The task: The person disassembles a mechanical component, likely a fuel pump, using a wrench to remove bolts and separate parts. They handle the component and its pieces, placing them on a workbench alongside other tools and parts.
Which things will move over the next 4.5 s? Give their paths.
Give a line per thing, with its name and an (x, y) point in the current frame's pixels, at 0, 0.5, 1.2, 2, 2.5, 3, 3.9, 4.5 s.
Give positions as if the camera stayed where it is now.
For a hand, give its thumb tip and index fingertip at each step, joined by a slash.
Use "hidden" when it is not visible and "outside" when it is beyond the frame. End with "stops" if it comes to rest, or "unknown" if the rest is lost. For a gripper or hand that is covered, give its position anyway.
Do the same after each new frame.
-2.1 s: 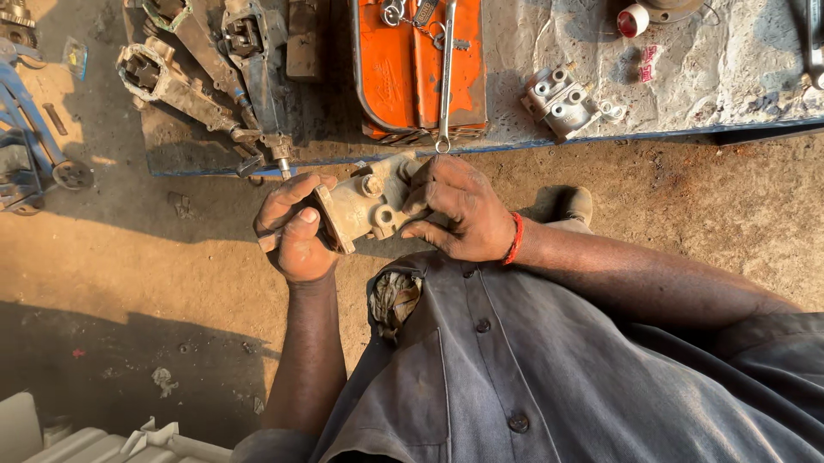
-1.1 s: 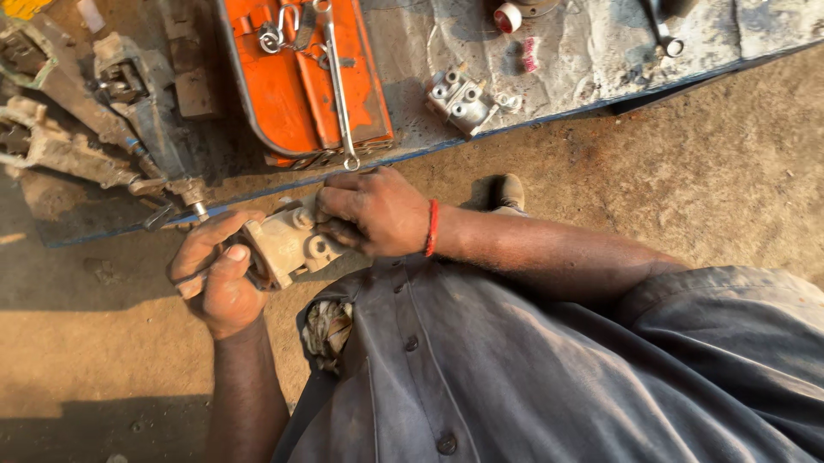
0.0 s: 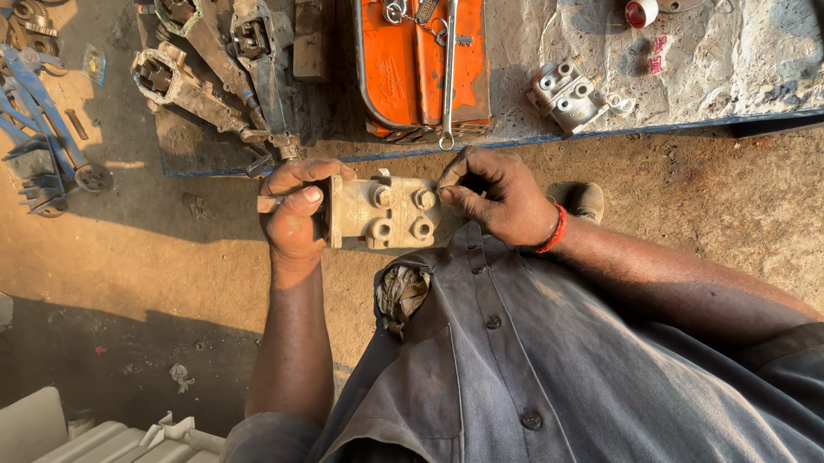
dusty cast metal valve body with flange: (381, 213) (378, 203) (380, 203) (370, 201) (386, 199) (380, 201) (381, 200) (388, 199)
small hex threaded fitting: (382, 197) (384, 192) (387, 185) (380, 182) (392, 180) (393, 184) (395, 176) hidden
left hand: (312, 196)/(327, 170) (323, 188)/(334, 161) (321, 189)/(333, 161) (315, 195)/(324, 167) (328, 191)/(338, 163) (323, 185)/(337, 158) (333, 183)/(344, 157) (337, 189)/(348, 162)
right hand: (447, 195)/(449, 191) (380, 194)/(400, 167) (428, 210)/(421, 200) (412, 216)/(422, 196) (419, 188)/(417, 175) (406, 200)/(396, 190) (408, 186)/(395, 176) (406, 176)/(419, 160)

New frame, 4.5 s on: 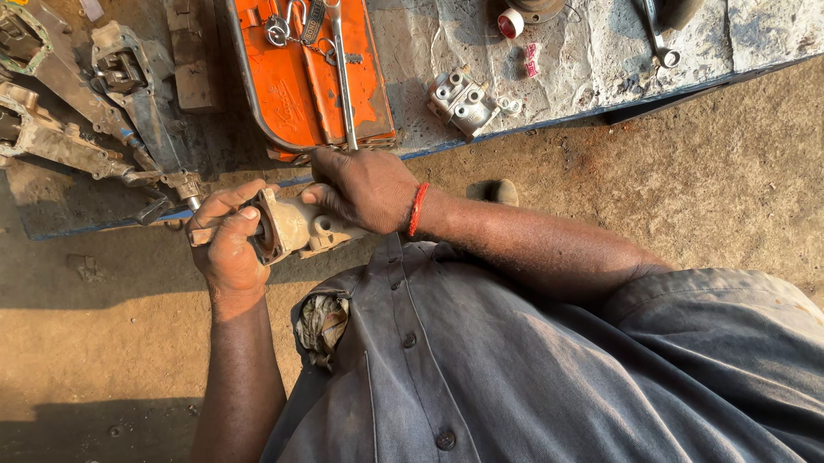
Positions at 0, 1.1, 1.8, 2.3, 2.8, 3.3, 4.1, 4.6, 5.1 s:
dusty cast metal valve body with flange: (305, 225) (314, 224) (306, 242) (304, 244) (296, 244) (297, 240) (293, 242) (293, 228) (295, 207)
slim steel combination wrench: (344, 77) (344, 77) (344, 77) (344, 77) (344, 77) (344, 77) (344, 77) (346, 81) (387, 104)
small hex threaded fitting: hidden (403, 148) (467, 108) hidden hidden hidden hidden (474, 95) (474, 95)
small hex threaded fitting: hidden (350, 198) (336, 213) (332, 210) (325, 212) (328, 208) (323, 210) (312, 190) (308, 171)
left hand: (246, 223)/(254, 193) (254, 223)/(264, 192) (242, 249)/(250, 219) (240, 250)/(246, 220) (232, 253)/(236, 223) (233, 247)/(239, 218) (230, 251)/(236, 221) (238, 232)/(233, 206) (242, 209)/(234, 185)
right hand: (319, 198)/(330, 180) (423, 143)/(403, 138) (463, 104)/(464, 104) (463, 105)/(469, 105) (457, 94)/(483, 106) (463, 107)/(484, 117) (448, 106)/(467, 86) (350, 122)/(390, 42) (433, 145)/(418, 127)

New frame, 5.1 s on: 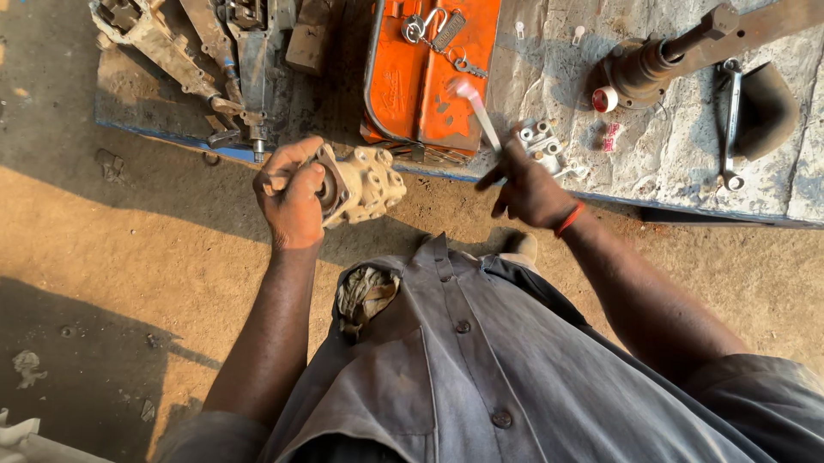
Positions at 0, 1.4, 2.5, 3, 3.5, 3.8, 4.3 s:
dusty cast metal valve body with flange: (359, 184) (486, 136) (659, 123) (616, 157) (589, 151) (534, 157) (601, 215)
slim steel combination wrench: (487, 126) (549, 147) (745, 129) (683, 190) (666, 172) (758, 169) (699, 116)
small hex threaded fitting: (384, 157) hidden hidden (668, 153) (642, 139) (574, 140) (648, 195)
left hand: (314, 168)/(315, 144) (467, 101)/(477, 72) (671, 69)/(683, 57) (575, 118)/(603, 95) (538, 114)/(563, 89) (493, 128)/(509, 102) (546, 205)/(547, 168)
right hand: (500, 177)/(492, 156) (570, 197)/(569, 136) (773, 186)/(792, 194) (702, 209)/(693, 224) (699, 193)/(686, 209) (742, 194)/(733, 209) (685, 125)/(669, 130)

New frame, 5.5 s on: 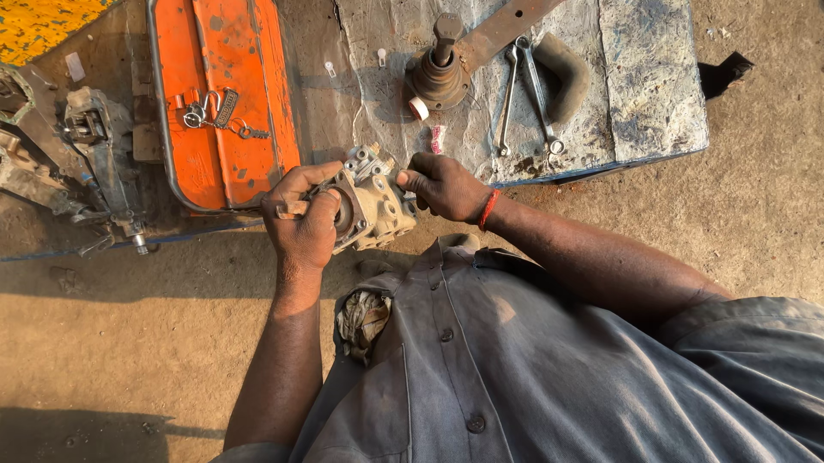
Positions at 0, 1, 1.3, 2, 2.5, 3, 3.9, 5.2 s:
dusty cast metal valve body with flange: (369, 212) (325, 252) (303, 259) (241, 293) (240, 324) (236, 326) (237, 330) (232, 334)
small hex threaded fitting: hidden (341, 229) (328, 240) (368, 165) hidden hidden hidden hidden
left hand: (328, 195)/(335, 168) (294, 238)/(296, 217) (267, 247)/(274, 224) (199, 291)/(199, 271) (200, 324)/(199, 305) (197, 329)/(196, 308) (197, 333)/(197, 313) (191, 338)/(190, 317)
right hand: (406, 182)/(411, 189) (358, 235)/(355, 231) (353, 245)/(345, 235) (387, 163)/(384, 154) (373, 155)/(371, 153) (369, 153)/(392, 152) stops

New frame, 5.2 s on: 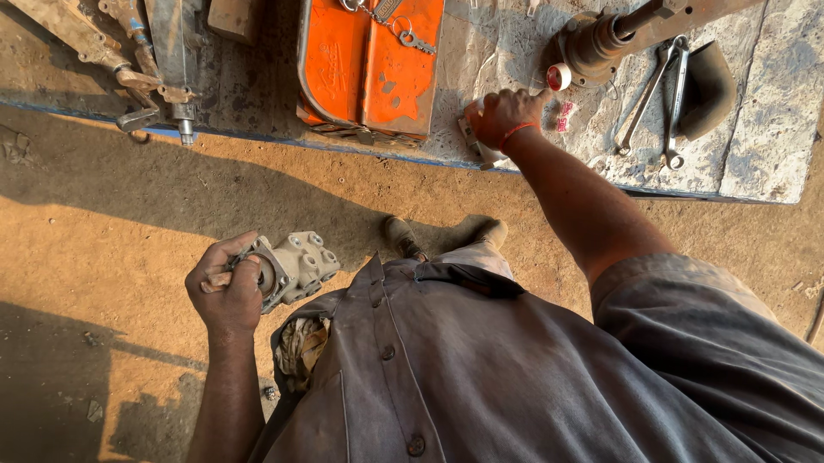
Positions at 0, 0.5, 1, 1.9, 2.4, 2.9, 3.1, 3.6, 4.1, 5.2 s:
dusty cast metal valve body with flange: (294, 268) (297, 266) (298, 265) (306, 251) (309, 246) (307, 250) (303, 251) (294, 262) (340, 285) (681, 317)
double-ended ring spanner: (677, 103) (677, 103) (677, 103) (677, 103) (677, 103) (677, 103) (677, 103) (677, 103) (669, 100) outside
left hand: (249, 261)/(248, 236) (255, 259)/(254, 236) (255, 255)/(255, 233) (259, 238)/(260, 216) (256, 220)/(266, 213) (257, 223)/(265, 220) (248, 226)/(255, 219) (252, 234)/(251, 234) (300, 262)/(293, 263) (635, 316)/(630, 274)
right hand: (470, 109)/(493, 117) (474, 111)/(492, 116) (481, 110)/(501, 123) (479, 133)/(500, 131) (481, 128)/(494, 119) (481, 134)/(495, 138) (485, 137)/(494, 139) (588, 161)/(596, 167) (640, 159)/(665, 153) (800, 289)/(781, 288)

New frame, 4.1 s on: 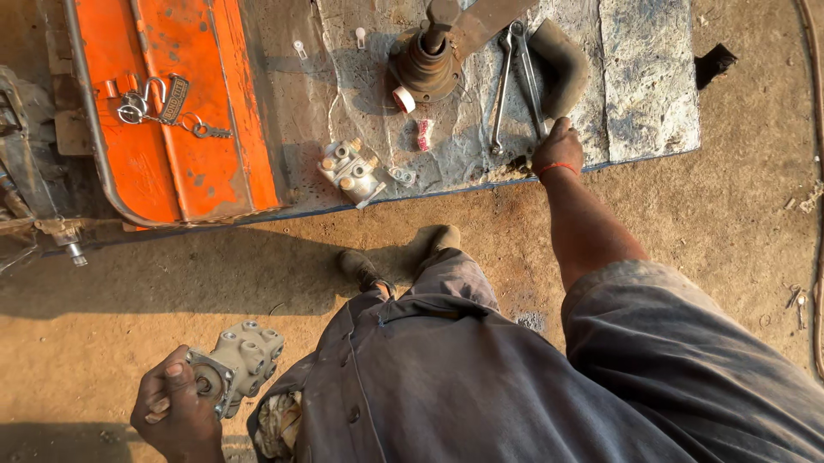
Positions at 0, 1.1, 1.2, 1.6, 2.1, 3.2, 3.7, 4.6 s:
dusty cast metal valve body with flange: (237, 365) (538, 329) (591, 315) (819, 213) outside outside outside outside
double-ended ring spanner: (530, 84) (749, 283) (766, 315) outside outside outside outside hidden
left hand: (176, 361)/(185, 357) (456, 355)/(469, 300) (511, 331)/(521, 283) (771, 162)/(792, 160) outside outside outside outside
right hand: (537, 142)/(562, 129) (719, 240)/(702, 241) (736, 258)/(722, 257) outside outside outside outside unknown

